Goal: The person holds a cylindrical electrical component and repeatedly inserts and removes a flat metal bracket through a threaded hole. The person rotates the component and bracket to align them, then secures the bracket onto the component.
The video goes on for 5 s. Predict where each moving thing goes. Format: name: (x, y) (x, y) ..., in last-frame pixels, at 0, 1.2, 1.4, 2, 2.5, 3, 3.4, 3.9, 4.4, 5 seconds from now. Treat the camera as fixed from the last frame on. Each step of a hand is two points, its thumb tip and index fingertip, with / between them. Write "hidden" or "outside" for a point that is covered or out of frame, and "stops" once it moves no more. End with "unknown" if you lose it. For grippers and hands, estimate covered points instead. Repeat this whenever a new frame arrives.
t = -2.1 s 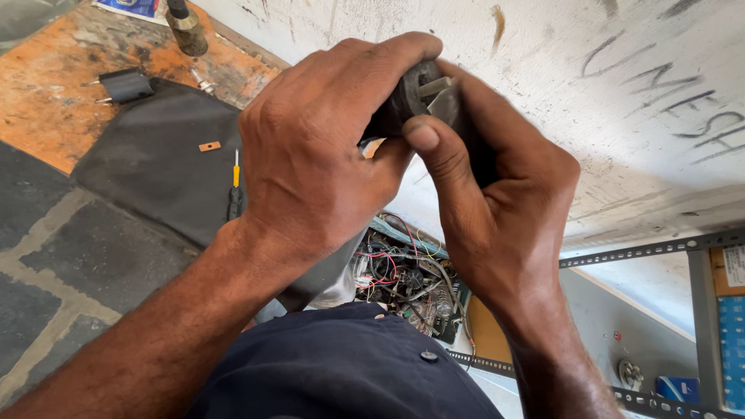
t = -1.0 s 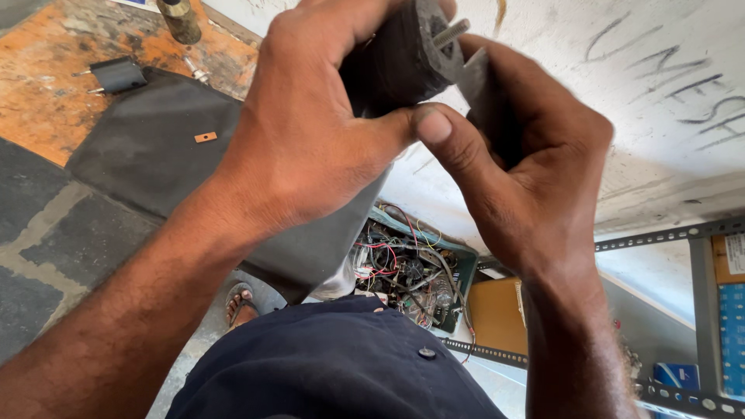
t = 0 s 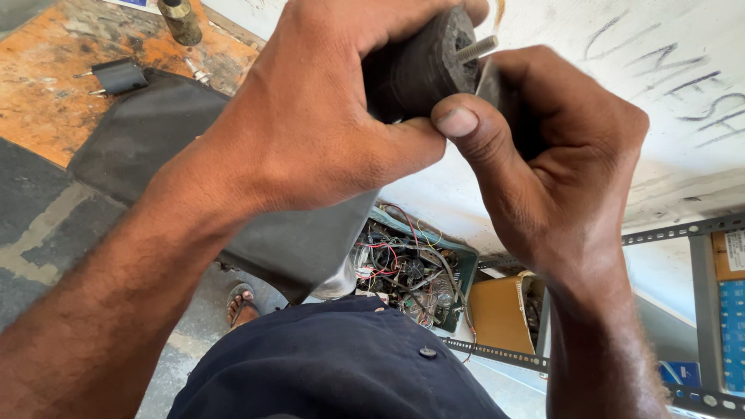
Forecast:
black cylindrical component with threaded stud: (424, 72) (380, 142) (375, 164) (374, 166) (377, 156) (375, 156) (381, 140) (397, 117) (409, 108) (416, 112)
flat metal bracket strip with slotted hole: (508, 107) (447, 163) (419, 160) (408, 146) (416, 141) (419, 137) (427, 117) (446, 118) (453, 114) (438, 123)
left hand: (434, 123)/(456, 52) (413, 165)/(369, 130) (411, 174)/(386, 148) (411, 173)/(398, 154) (414, 168)/(404, 150) (429, 172)/(416, 150) (428, 156)/(418, 130) (449, 138)/(426, 122) (441, 118)/(428, 81) (419, 101)/(423, 88)
right hand: (441, 112)/(465, 90) (416, 165)/(421, 132) (427, 159)/(412, 135) (412, 160)/(405, 127) (416, 151)/(403, 117) (424, 145)/(411, 108) (430, 137)/(418, 90) (450, 136)/(439, 83) (470, 126)/(457, 93) (449, 130)/(445, 86)

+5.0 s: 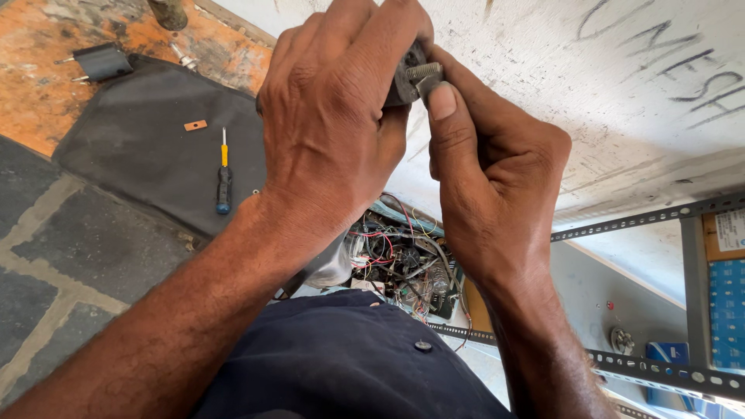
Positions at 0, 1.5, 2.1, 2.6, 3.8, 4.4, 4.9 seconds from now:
black cylindrical component with threaded stud: (403, 79) (409, 55) (409, 70) (407, 76) (407, 57) (401, 48) (389, 53)
flat metal bracket strip with slotted hole: (426, 90) (445, 86) (449, 105) (441, 111) (442, 91) (435, 82) (484, 47)
left hand: (406, 68)/(409, 51) (414, 70)/(407, 47) (404, 77)/(401, 66) (400, 93)/(402, 70) (419, 75)/(407, 48) (420, 57)/(405, 31) (440, 75)/(401, 39)
right hand: (437, 95)/(433, 51) (402, 86)/(424, 33) (407, 101)/(446, 53) (397, 112)/(421, 56) (398, 99)/(426, 36) (396, 90)/(423, 29) (484, 56)/(477, 18)

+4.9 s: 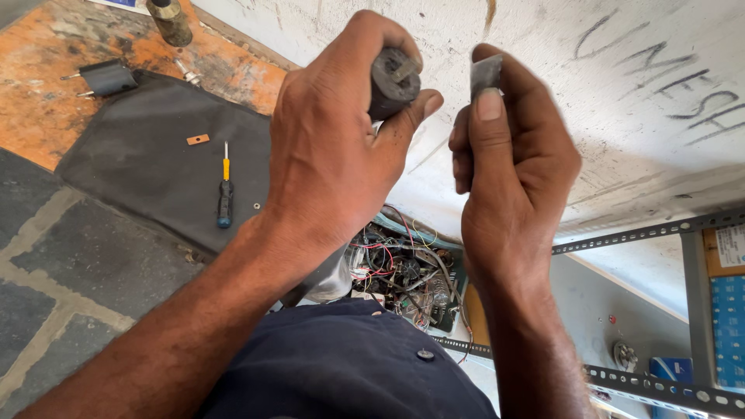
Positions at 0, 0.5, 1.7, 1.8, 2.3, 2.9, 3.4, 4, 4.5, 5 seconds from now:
black cylindrical component with threaded stud: (391, 84) (401, 100) (378, 99) (376, 103) (382, 99) (395, 117) (414, 93) (379, 165) (383, 193) (354, 210)
flat metal bracket strip with slotted hole: (484, 79) (432, 97) (411, 90) (409, 86) (423, 88) (427, 108) (482, 105) (570, 147) (501, 105) (441, 123)
left hand: (441, 105)/(403, 72) (427, 106)/(420, 80) (424, 114)/(402, 98) (425, 117)/(397, 94) (422, 137)/(399, 127) (428, 152)/(406, 138) (440, 122)/(434, 84) (429, 200)/(390, 172) (412, 231)/(386, 196) (387, 238)/(358, 210)
right hand: (484, 89)/(477, 50) (440, 106)/(450, 61) (420, 96)/(427, 51) (416, 104)/(421, 63) (431, 94)/(427, 56) (435, 117)/(430, 78) (491, 80)/(491, 47) (538, 163)/(531, 72) (465, 127)/(440, 123) (382, 170)/(384, 161)

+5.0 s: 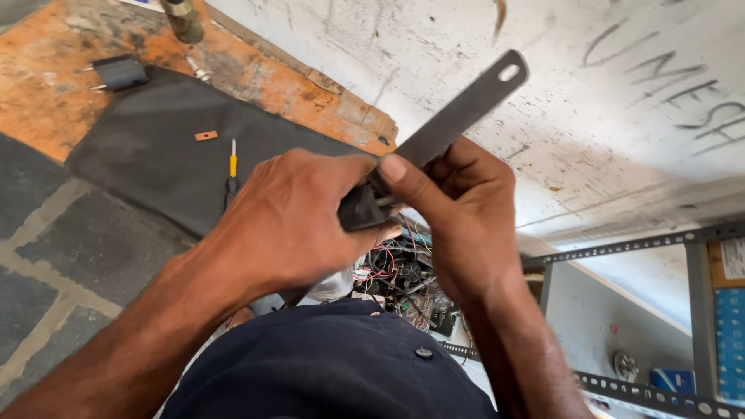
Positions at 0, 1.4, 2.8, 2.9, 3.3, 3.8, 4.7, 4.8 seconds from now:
black cylindrical component with threaded stud: (362, 206) (328, 179) (333, 157) (336, 158) (342, 165) (352, 173) (370, 143) (378, 150)
flat metal bracket strip with slotted hole: (452, 122) (410, 100) (467, 106) (470, 116) (476, 105) (494, 97) (508, 59) (500, 65)
left hand: (395, 235)/(366, 207) (357, 199)/(323, 145) (389, 185)/(324, 127) (390, 185)/(330, 133) (394, 220)/(335, 150) (427, 251)/(373, 192) (469, 194)/(384, 198) (464, 199)/(387, 200)
right hand: (392, 167)/(394, 158) (350, 133)/(350, 132) (373, 128)/(369, 125) (377, 134)/(372, 145) (412, 122)/(389, 123) (407, 142)/(392, 153) (464, 69)/(436, 132) (464, 72)/(442, 139)

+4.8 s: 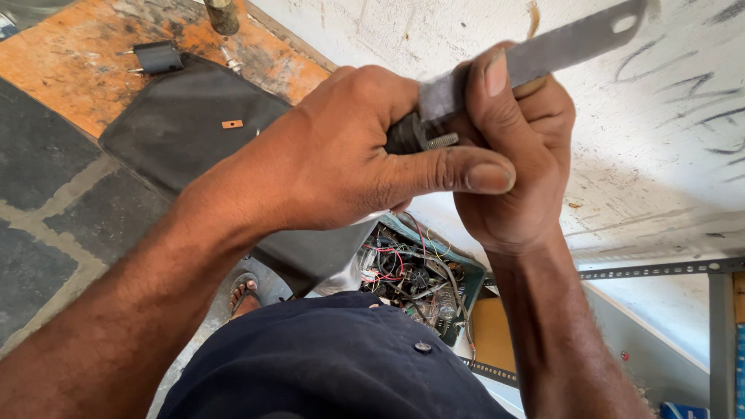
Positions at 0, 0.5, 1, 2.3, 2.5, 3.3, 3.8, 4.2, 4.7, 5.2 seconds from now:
black cylindrical component with threaded stud: (406, 136) (390, 130) (394, 122) (391, 134) (390, 137) (399, 137) (389, 102) (390, 97) (389, 104) (400, 99)
flat metal bracket strip with slotted hole: (536, 59) (539, 51) (563, 44) (547, 63) (536, 73) (535, 65) (539, 82) (523, 80) (526, 69) (522, 68)
left hand: (490, 187)/(409, 188) (473, 195)/(404, 184) (485, 179)/(417, 168) (499, 204)/(421, 193) (476, 213)/(410, 206) (470, 209)/(408, 199) (408, 138)/(407, 97) (416, 124)/(406, 89) (416, 122)/(415, 89) (441, 115)/(444, 80)
right hand: (498, 65)/(470, 131) (466, 71)/(444, 124) (475, 58)/(458, 95) (498, 85)/(462, 129) (491, 87)/(455, 150) (495, 74)/(448, 128) (507, 71)/(477, 108) (476, 83)/(444, 114) (489, 60)/(453, 111) (508, 63)/(460, 110)

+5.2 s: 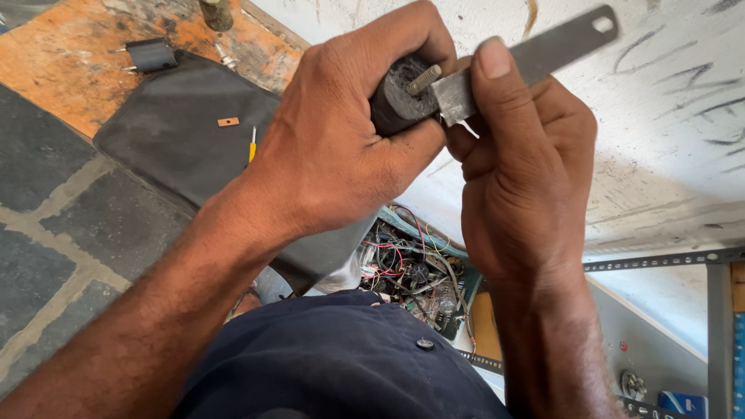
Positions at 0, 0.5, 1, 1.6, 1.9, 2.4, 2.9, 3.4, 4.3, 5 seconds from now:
black cylindrical component with threaded stud: (403, 95) (418, 92) (421, 81) (419, 57) (399, 62) (415, 101) (484, 126) (513, 148) (436, 209) (447, 135)
flat metal bracket strip with slotted hole: (526, 62) (520, 62) (531, 47) (620, 24) (559, 53) (475, 113) (532, 142) (569, 136) (473, 179) (546, 158)
left hand: (444, 112)/(448, 76) (451, 114)/(451, 72) (449, 107)/(449, 67) (461, 95)/(445, 45) (473, 112)/(433, 72) (458, 132)/(419, 73) (506, 142)/(490, 82) (532, 163)/(529, 87) (460, 231)/(442, 181) (474, 169)/(463, 115)
right hand: (512, 58)/(463, 106) (502, 59)/(450, 79) (520, 52)/(462, 76) (575, 59)/(553, 21) (558, 76)/(514, 73) (478, 147)/(490, 85) (525, 180)/(558, 120) (562, 159)/(586, 103) (487, 207)/(484, 163) (553, 216)/(555, 162)

